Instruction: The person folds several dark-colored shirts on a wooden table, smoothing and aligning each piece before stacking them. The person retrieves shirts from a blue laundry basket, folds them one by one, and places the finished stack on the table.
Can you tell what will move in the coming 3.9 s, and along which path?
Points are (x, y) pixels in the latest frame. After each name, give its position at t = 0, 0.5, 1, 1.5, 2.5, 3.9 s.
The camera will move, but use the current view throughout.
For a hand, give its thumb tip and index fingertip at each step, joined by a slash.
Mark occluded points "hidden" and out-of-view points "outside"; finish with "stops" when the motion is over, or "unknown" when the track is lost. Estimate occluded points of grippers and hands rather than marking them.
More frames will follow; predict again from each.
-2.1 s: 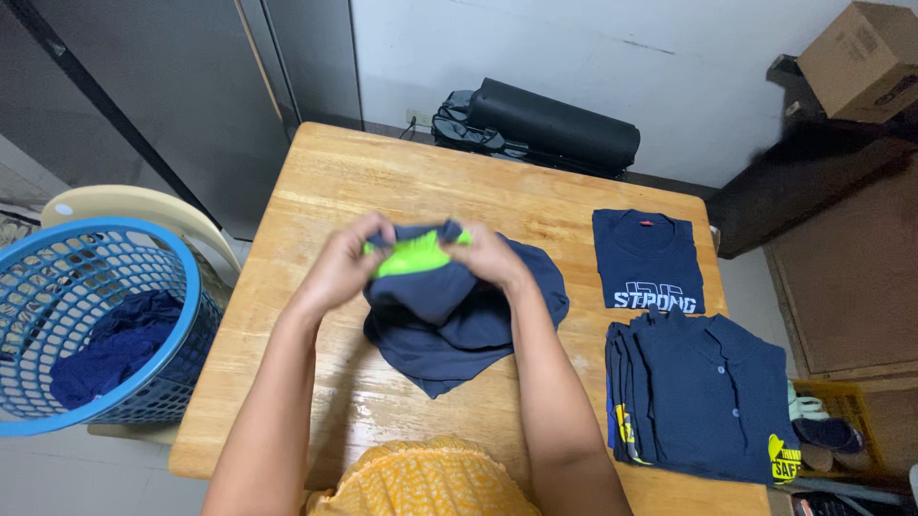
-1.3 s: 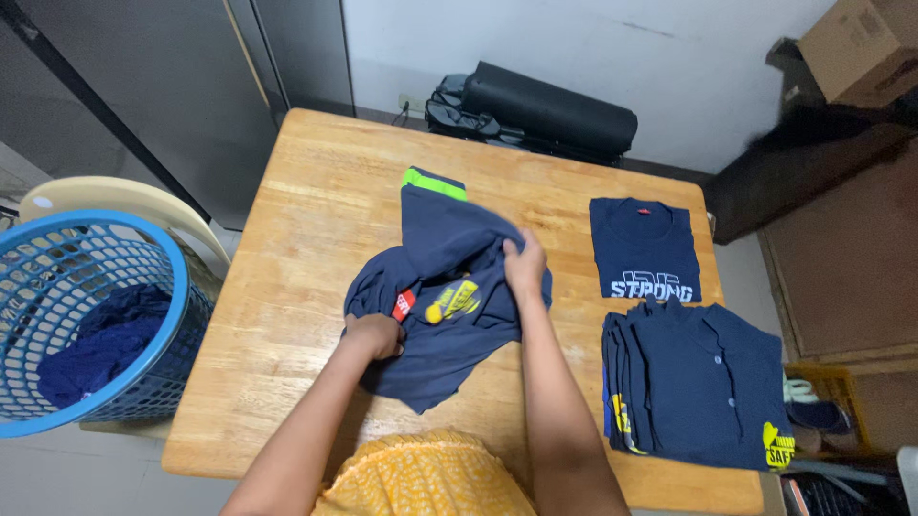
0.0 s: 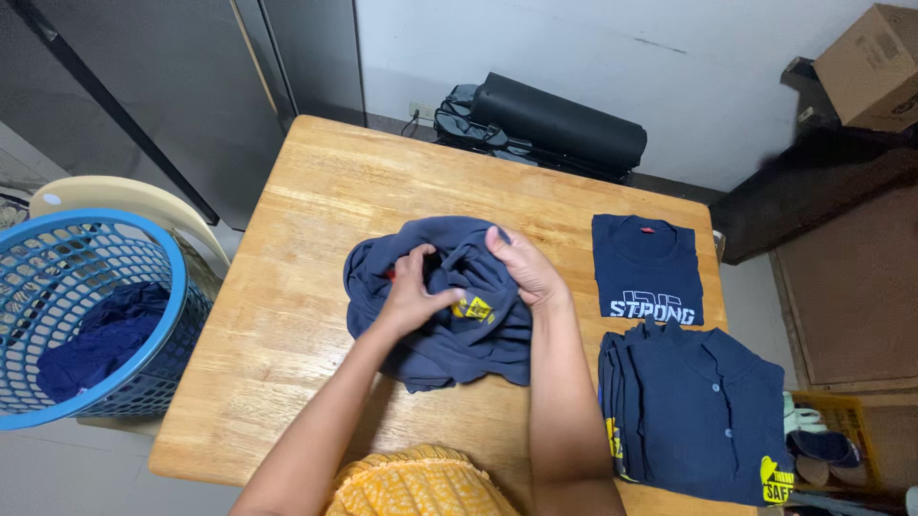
navy polo shirt with neon green sleeve bands and red logo: (445, 301) (483, 286) (463, 279) (448, 284) (434, 284) (426, 297)
left hand: (451, 294)/(424, 258) (403, 254)/(404, 256) (479, 273)/(463, 283) (404, 246)/(415, 238) (353, 266)/(356, 241) (345, 271)/(306, 238)
right hand: (488, 232)/(466, 233) (547, 196)/(524, 202) (504, 203)/(518, 185) (490, 289)/(488, 267) (423, 321)/(422, 319) (489, 242)/(479, 215)

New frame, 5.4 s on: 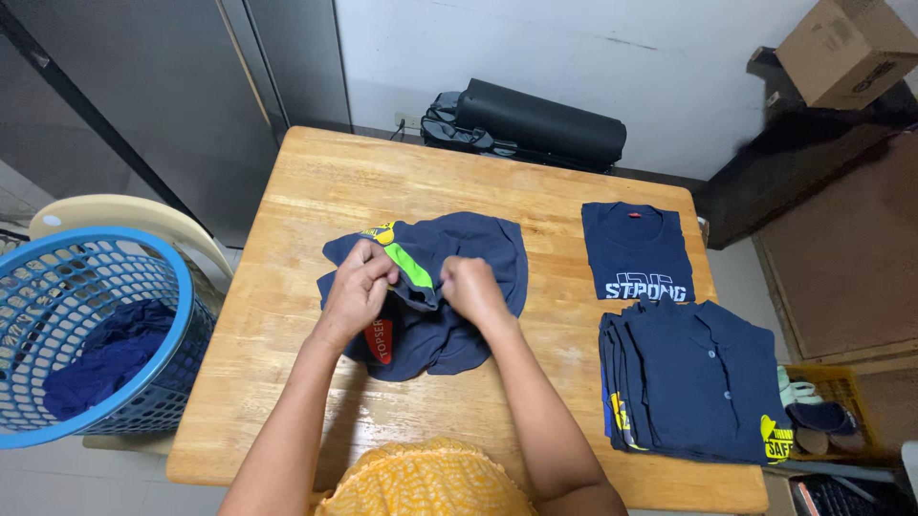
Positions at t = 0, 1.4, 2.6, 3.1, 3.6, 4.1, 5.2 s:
navy polo shirt with neon green sleeve bands and red logo: (427, 294) (422, 296) (432, 229) (432, 247) (437, 254) (449, 270) (441, 288)
left hand: (382, 276)/(389, 276) (390, 246)/(383, 229) (298, 217)/(293, 220) (358, 297)/(352, 297) (347, 291)/(346, 291) (419, 364)/(419, 349) (360, 287)/(363, 268)
right hand: (444, 276)/(443, 271) (439, 248)/(434, 240) (571, 188)/(577, 163) (427, 292)/(429, 286) (515, 258)/(516, 256) (413, 297)/(428, 271) (476, 235)/(485, 246)

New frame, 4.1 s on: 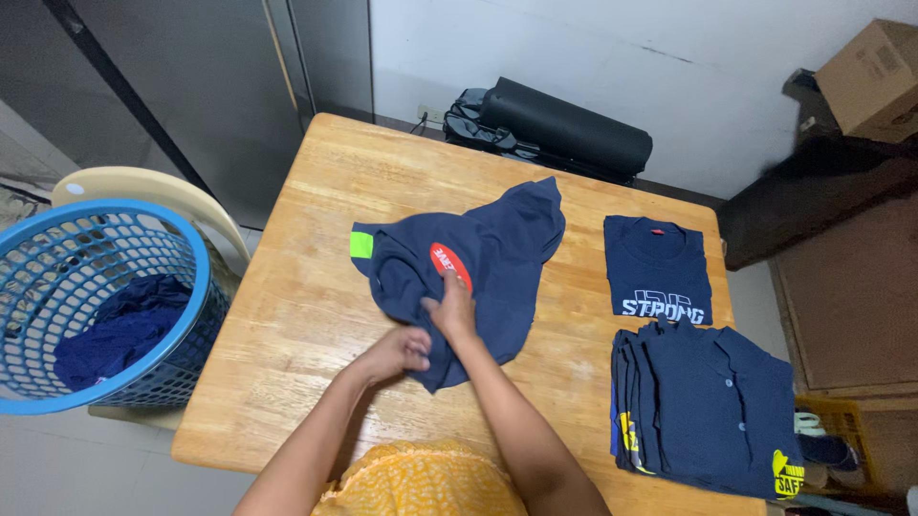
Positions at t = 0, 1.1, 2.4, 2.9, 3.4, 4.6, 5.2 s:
navy polo shirt with neon green sleeve bands and red logo: (466, 275) (458, 294) (411, 269) (427, 221) (425, 235) (448, 226) (424, 270)
left hand: (428, 367)/(429, 352) (378, 285)/(382, 266) (354, 304)/(334, 320) (354, 183)/(343, 165) (350, 205)/(346, 198) (284, 222)/(289, 217) (290, 304)/(288, 311)
right hand: (427, 299)/(445, 275) (497, 243)/(506, 255) (506, 286)/(529, 286) (514, 229)/(515, 231) (545, 208)/(550, 204) (627, 232)/(634, 241) (550, 333)/(575, 353)

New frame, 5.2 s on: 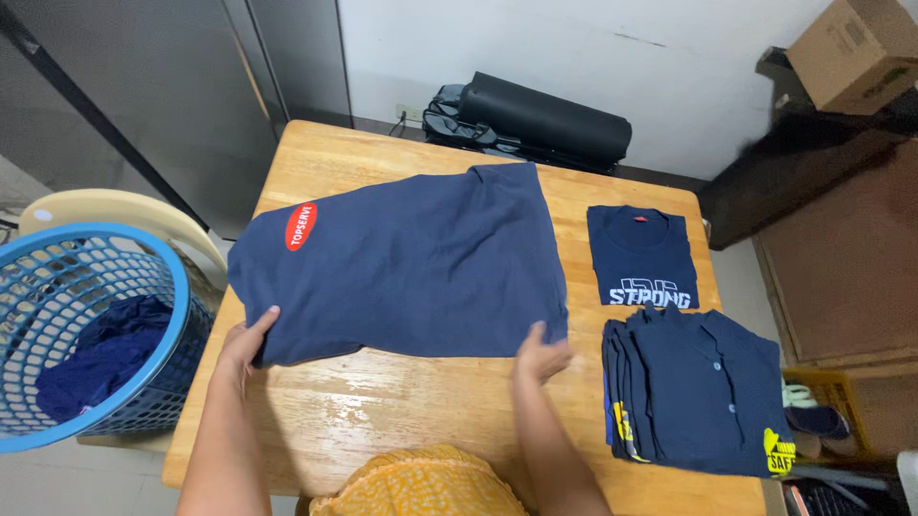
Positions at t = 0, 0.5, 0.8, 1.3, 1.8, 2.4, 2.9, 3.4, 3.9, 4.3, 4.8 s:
navy polo shirt with neon green sleeve bands and red logo: (409, 268) (406, 254) (421, 248) (423, 157) (470, 179) (443, 252) (444, 249) (443, 264) (452, 247) (442, 245) (432, 248)
left hand: (274, 310)/(273, 317) (277, 272)/(290, 268) (256, 255)/(282, 252) (244, 83)/(287, 89) (294, 192)/(281, 170) (330, 315)/(319, 313) (354, 329)/(367, 318) (309, 293)/(299, 308) (299, 233)/(301, 229) (282, 254)/(279, 267) (340, 231)/(334, 219)
right hand: (538, 322)/(564, 341) (492, 283)/(492, 273) (582, 278)/(555, 258) (609, 125)/(573, 118) (624, 231)/(614, 231) (536, 303)/(565, 275) (409, 298)/(416, 297) (393, 295)/(397, 281) (413, 276)/(428, 254) (415, 282)/(432, 255) (423, 283)/(436, 257)

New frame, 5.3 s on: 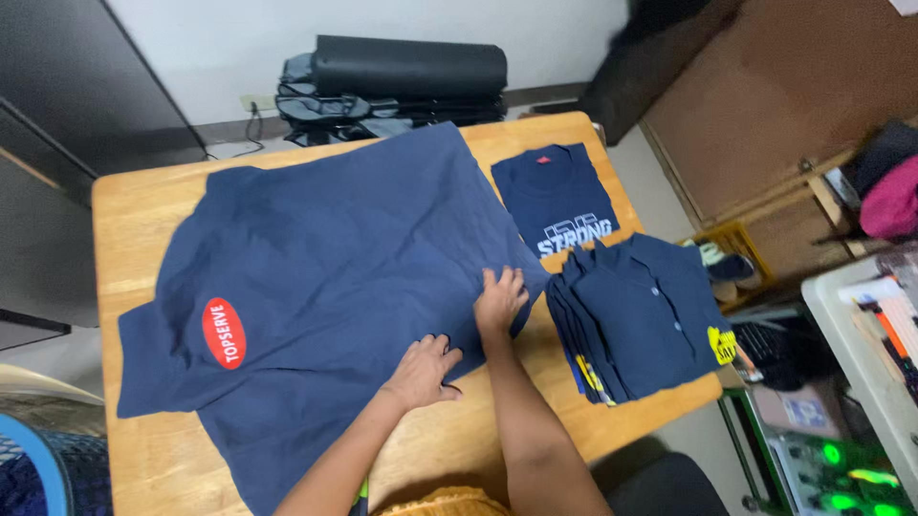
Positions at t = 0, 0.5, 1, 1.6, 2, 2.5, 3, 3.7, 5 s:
navy polo shirt with neon green sleeve bands and red logo: (344, 287) (361, 277) (372, 292) (372, 296) (374, 292) (379, 296) (364, 294) (362, 299) (375, 304)
left hand: (454, 392)/(455, 360) (463, 359)/(459, 354) (452, 378)/(455, 368) (224, 245)/(208, 238) (248, 261)/(220, 243) (256, 274)/(236, 254) (276, 231)/(265, 224) (272, 231)/(255, 221) (171, 300)/(155, 295)
right hand: (484, 290)/(486, 268) (522, 291)/(516, 278) (477, 285)/(479, 274) (286, 192)/(289, 168) (297, 207)/(296, 192) (297, 218)/(301, 205) (308, 237)/(297, 199) (323, 199)/(314, 190) (293, 238)/(283, 212)

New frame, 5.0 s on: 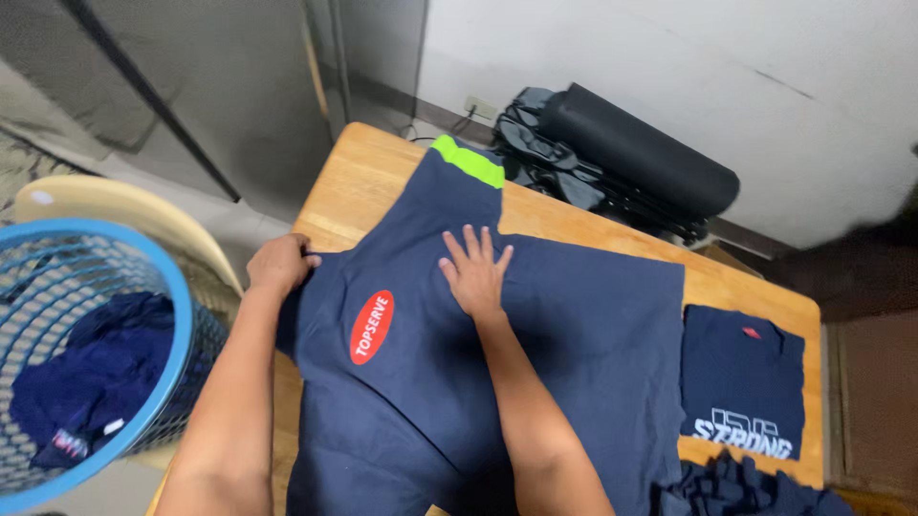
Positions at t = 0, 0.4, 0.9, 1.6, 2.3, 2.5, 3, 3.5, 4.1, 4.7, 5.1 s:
navy polo shirt with neon green sleeve bands and red logo: (480, 365) (485, 350) (472, 348) (484, 346) (483, 354) (485, 348) (484, 342) (484, 320) (476, 327) (489, 366) (474, 361)
left hand: (313, 261)/(303, 248) (433, 246)/(433, 225) (525, 295)/(521, 265) (517, 278)/(508, 240) (385, 255)/(374, 221) (362, 278)/(349, 252) (422, 242)/(410, 215) (420, 192)/(405, 175) (399, 176)/(407, 160) (414, 266)/(415, 238) (535, 296)/(538, 289)
right hand: (443, 261)/(447, 233) (545, 261)/(551, 242) (650, 274)/(684, 267) (656, 255)/(683, 242) (421, 281)/(424, 246) (410, 302)/(413, 266) (496, 262)/(503, 235) (555, 235)/(557, 203) (568, 243)/(577, 242) (556, 312)/(552, 297) (565, 318)/(574, 296)

